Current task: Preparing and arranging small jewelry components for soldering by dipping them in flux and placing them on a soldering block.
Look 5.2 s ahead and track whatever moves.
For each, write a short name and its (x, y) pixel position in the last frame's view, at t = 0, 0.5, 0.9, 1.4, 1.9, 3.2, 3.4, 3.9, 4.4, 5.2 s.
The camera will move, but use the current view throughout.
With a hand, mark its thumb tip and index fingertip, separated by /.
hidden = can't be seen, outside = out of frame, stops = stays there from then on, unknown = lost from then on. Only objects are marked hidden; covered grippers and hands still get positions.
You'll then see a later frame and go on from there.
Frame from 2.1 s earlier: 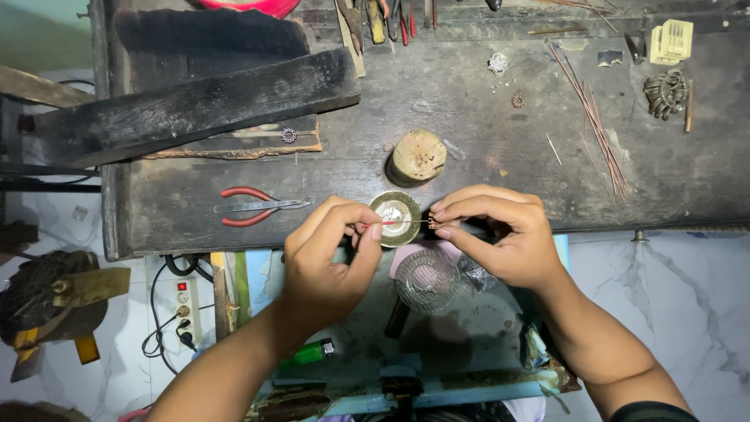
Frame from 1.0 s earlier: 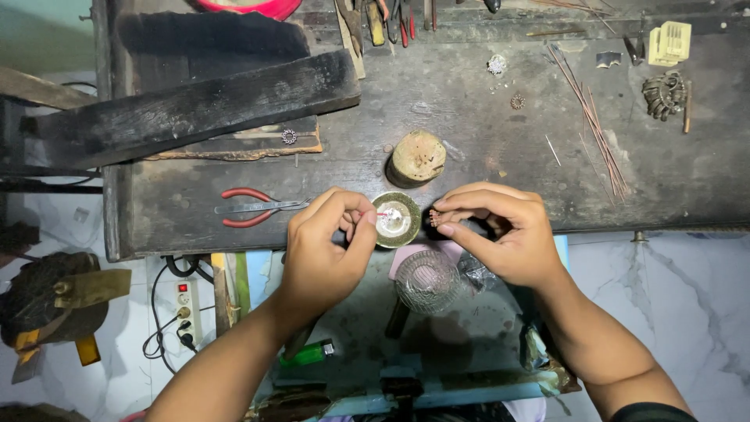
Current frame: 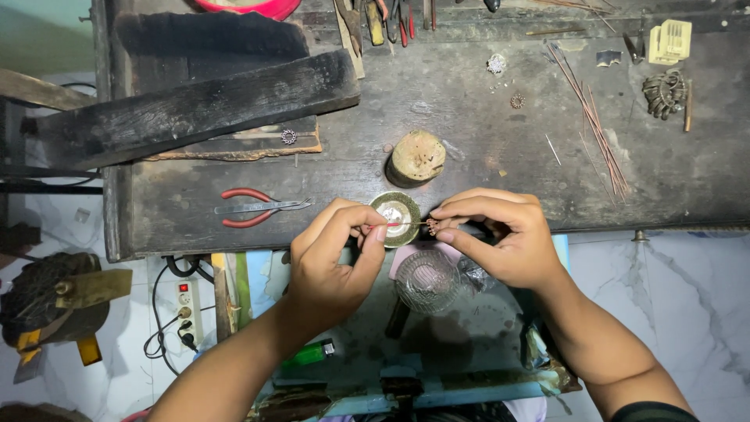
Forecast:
thin red-handled pick: (400, 224) (399, 223) (379, 209) (383, 210) (395, 222) (400, 223) (400, 224) (387, 220) (377, 206) (381, 207)
left hand: (380, 221)/(385, 222) (381, 220)/(385, 222) (360, 206)/(363, 213) (367, 210)/(369, 216) (375, 220)/(380, 227) (380, 219)/(383, 224) (383, 221)/(385, 223) (369, 216)/(373, 223) (360, 205)/(363, 212) (364, 207)/(366, 213)

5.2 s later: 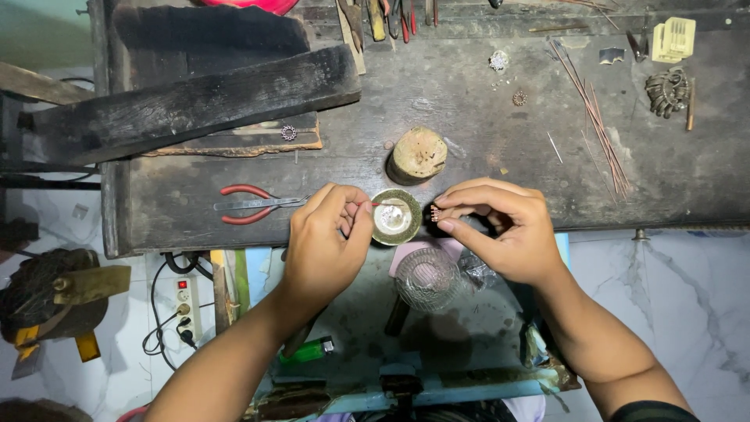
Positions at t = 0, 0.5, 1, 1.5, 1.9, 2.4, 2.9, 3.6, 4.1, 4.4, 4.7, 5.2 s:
thin red-handled pick: (382, 204) (387, 213) (398, 219) (399, 220) (399, 219) (399, 219) (400, 220) (400, 220) (379, 203) (379, 204) (384, 208) (385, 212)
left hand: (364, 204)/(367, 211) (369, 211)/(374, 217) (379, 217)/(384, 221) (381, 216)/(385, 220) (380, 217)/(385, 218) (381, 217)/(386, 218) (382, 218)/(386, 220) (382, 217)/(385, 219) (361, 203)/(364, 208) (362, 202)/(365, 208) (366, 206)/(369, 213) (367, 209)/(370, 216)

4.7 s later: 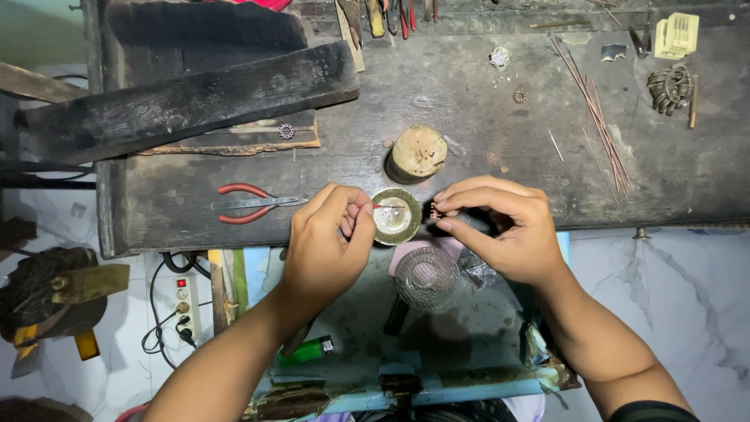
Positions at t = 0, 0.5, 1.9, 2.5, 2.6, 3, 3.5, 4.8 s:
thin red-handled pick: (383, 206) (384, 211) (401, 224) (399, 224) (399, 222) (378, 206) (377, 204) (384, 210)
left hand: (365, 205)/(368, 212) (366, 208)/(369, 215) (384, 220)/(389, 224) (381, 221)/(386, 223) (380, 220)/(385, 223) (358, 204)/(363, 211) (358, 202)/(361, 209) (364, 207)/(370, 214)

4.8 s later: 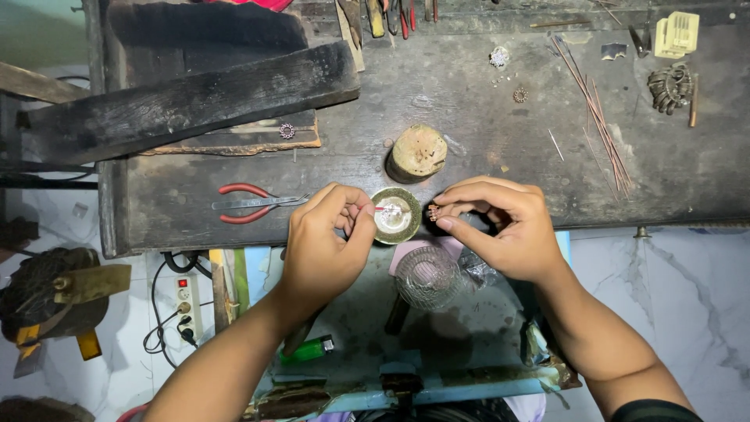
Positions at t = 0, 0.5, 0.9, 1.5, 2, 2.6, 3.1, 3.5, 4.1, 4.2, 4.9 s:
small green flux bowl: (394, 216) (394, 216) (394, 216) (394, 216) (394, 216) (394, 216) (394, 216) (394, 216) (374, 204) (363, 188) (365, 185)
thin red-handled pick: (384, 209) (398, 219) (398, 217) (399, 217) (398, 216) (380, 205) (365, 200) hidden hidden hidden hidden
copper crown-shaped jewelry setting: (432, 212) (433, 222) (432, 222) (433, 222) (431, 221) (436, 211) (437, 210) (447, 206) stops
left hand: (364, 206)/(370, 213) (377, 215)/(383, 219) (378, 213)/(383, 217) (379, 214)/(384, 216) (379, 213)/(384, 215) (362, 205)/(365, 211) (348, 206)/(354, 205) (325, 197)/(344, 186) (396, 220)/(351, 175) (389, 206)/(341, 163) (386, 198)/(337, 153)
right hand: (437, 218)/(439, 206) (436, 224)/(437, 213) (436, 224)/(437, 216) (436, 224)/(438, 214) (437, 224)/(439, 213) (440, 219)/(444, 205) (441, 218)/(445, 201) (452, 214)/(455, 196) stops

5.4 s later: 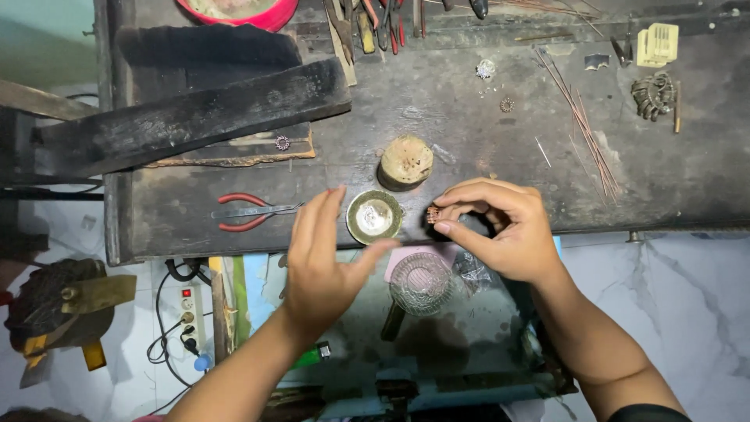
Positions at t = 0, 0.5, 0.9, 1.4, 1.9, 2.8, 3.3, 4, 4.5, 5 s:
thin red-handled pick: hidden (349, 214) (361, 216) (368, 211) (369, 210) (373, 211) (380, 219) stops
copper crown-shaped jewelry setting: (432, 215) (420, 219) (415, 221) (423, 216) (424, 215) (421, 217) (416, 225) stops
left hand: (390, 235)/(347, 194) (343, 220)/(347, 207) (354, 216)/(360, 213) (359, 213)/(362, 211) (362, 212)/(364, 208) (364, 213)/(368, 210) (365, 218)/(371, 215) (371, 220)/(377, 218) stops
right hand: (436, 222)/(439, 205) (425, 225)/(428, 210) (422, 227)/(422, 211) (425, 222)/(426, 206) (427, 218)/(426, 207) (425, 220)/(423, 212) (422, 228)/(421, 217) stops

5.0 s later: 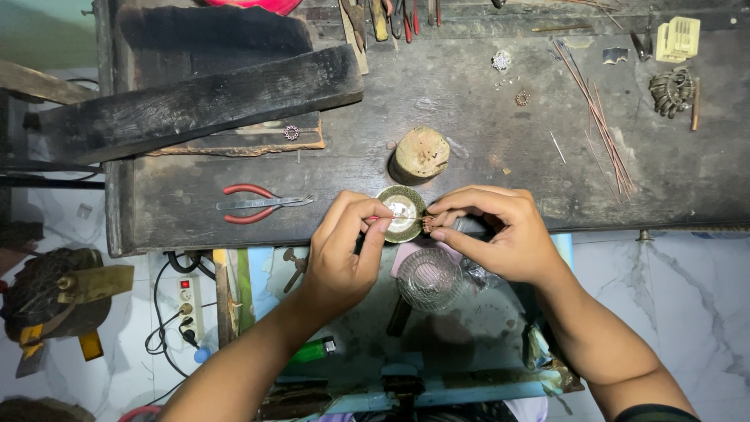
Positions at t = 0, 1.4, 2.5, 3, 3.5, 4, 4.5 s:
thin red-handled pick: (397, 218) (391, 216) (392, 217) (399, 223) (399, 223) (398, 222) (382, 205)
left hand: (384, 216)/(390, 214) (379, 216)/(383, 215) (382, 218)/(384, 216) (390, 221)/(394, 219) (389, 221)/(393, 219) (388, 219)/(391, 217) (371, 208)/(375, 207)

